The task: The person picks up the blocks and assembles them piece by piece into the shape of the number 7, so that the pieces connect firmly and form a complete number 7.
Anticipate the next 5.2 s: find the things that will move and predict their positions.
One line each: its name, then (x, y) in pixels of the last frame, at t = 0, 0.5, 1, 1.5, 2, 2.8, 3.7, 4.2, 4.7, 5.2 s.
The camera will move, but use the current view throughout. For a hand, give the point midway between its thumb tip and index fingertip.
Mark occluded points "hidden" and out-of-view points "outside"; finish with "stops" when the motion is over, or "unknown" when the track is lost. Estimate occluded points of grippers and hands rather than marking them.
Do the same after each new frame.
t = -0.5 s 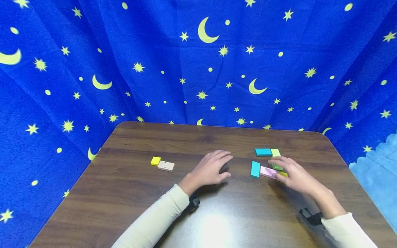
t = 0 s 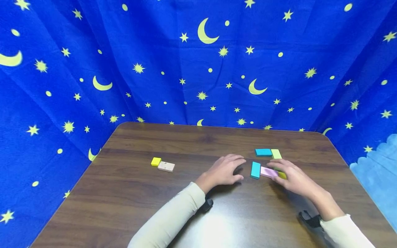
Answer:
teal block: (256, 170) (256, 170) (256, 170) (255, 170) (255, 171) (247, 176) (216, 187) (205, 186) (204, 189) (206, 191)
left hand: (243, 169) (251, 170) (255, 170) (255, 171) (255, 172) (247, 176) (216, 187) (204, 187) (203, 190) (204, 192)

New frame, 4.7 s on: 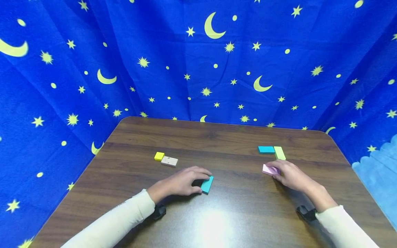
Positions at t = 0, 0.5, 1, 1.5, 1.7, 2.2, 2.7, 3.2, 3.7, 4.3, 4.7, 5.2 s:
pink block: (270, 169) (270, 170) (270, 170) (268, 168) (267, 167) (255, 165) (239, 163) (226, 168) (223, 171) stops
left hand: (206, 186) (207, 187) (207, 188) (207, 188) (207, 188) (208, 188) (208, 190) (209, 190) (210, 190) (211, 191) (211, 191) (215, 183)
right hand: (269, 170) (269, 170) (268, 170) (267, 168) (266, 167) (255, 163) (239, 161) (224, 166) (221, 170) (219, 173) (219, 172) (225, 167)

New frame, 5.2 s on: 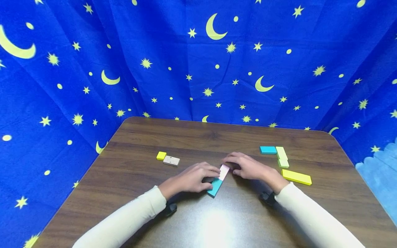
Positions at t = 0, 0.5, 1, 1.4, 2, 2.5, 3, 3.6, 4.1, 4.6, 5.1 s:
teal block: (268, 149) (268, 149) (268, 149) (268, 149) (268, 149) (266, 150) (266, 149) (266, 149) (262, 149) (250, 150) (239, 155)
right hand: (226, 166) (241, 164) (252, 157) (260, 151) (267, 147) (264, 149) (263, 150) (263, 150) (260, 149) (249, 150) (237, 156)

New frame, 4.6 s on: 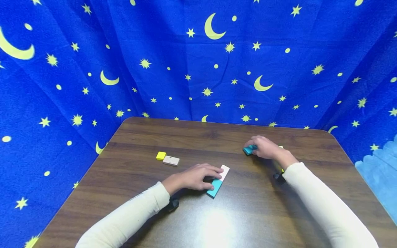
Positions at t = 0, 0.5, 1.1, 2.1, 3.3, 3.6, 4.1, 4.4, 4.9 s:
teal block: (250, 149) (238, 155) (230, 163) stops
right hand: (248, 149) (236, 156) (227, 164) (227, 162) (227, 166) (226, 166) (226, 166) (233, 159) (260, 146)

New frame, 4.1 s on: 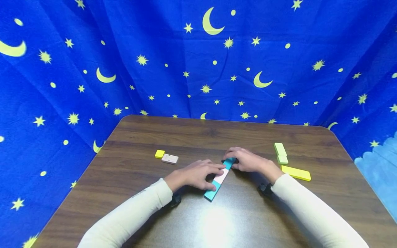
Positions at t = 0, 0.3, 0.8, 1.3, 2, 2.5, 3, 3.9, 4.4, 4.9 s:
long yellow block: (296, 173) (296, 173) (296, 173) (296, 173) (296, 173) (295, 173) (295, 173) (299, 170) (293, 161) (285, 150)
right hand: (225, 164) (232, 157) (260, 144) (278, 145) (292, 169) (290, 175) (290, 174) (293, 170) (290, 159) (282, 150)

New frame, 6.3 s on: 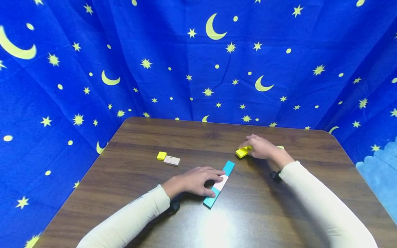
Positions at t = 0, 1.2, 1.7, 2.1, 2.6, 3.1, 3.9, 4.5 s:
long yellow block: (244, 151) (238, 156) (237, 156) (237, 156) (236, 157) (236, 157) (236, 154) (236, 154)
right hand: (243, 150) (236, 156) (236, 155) (235, 155) (234, 156) (233, 156) (270, 148) (283, 161)

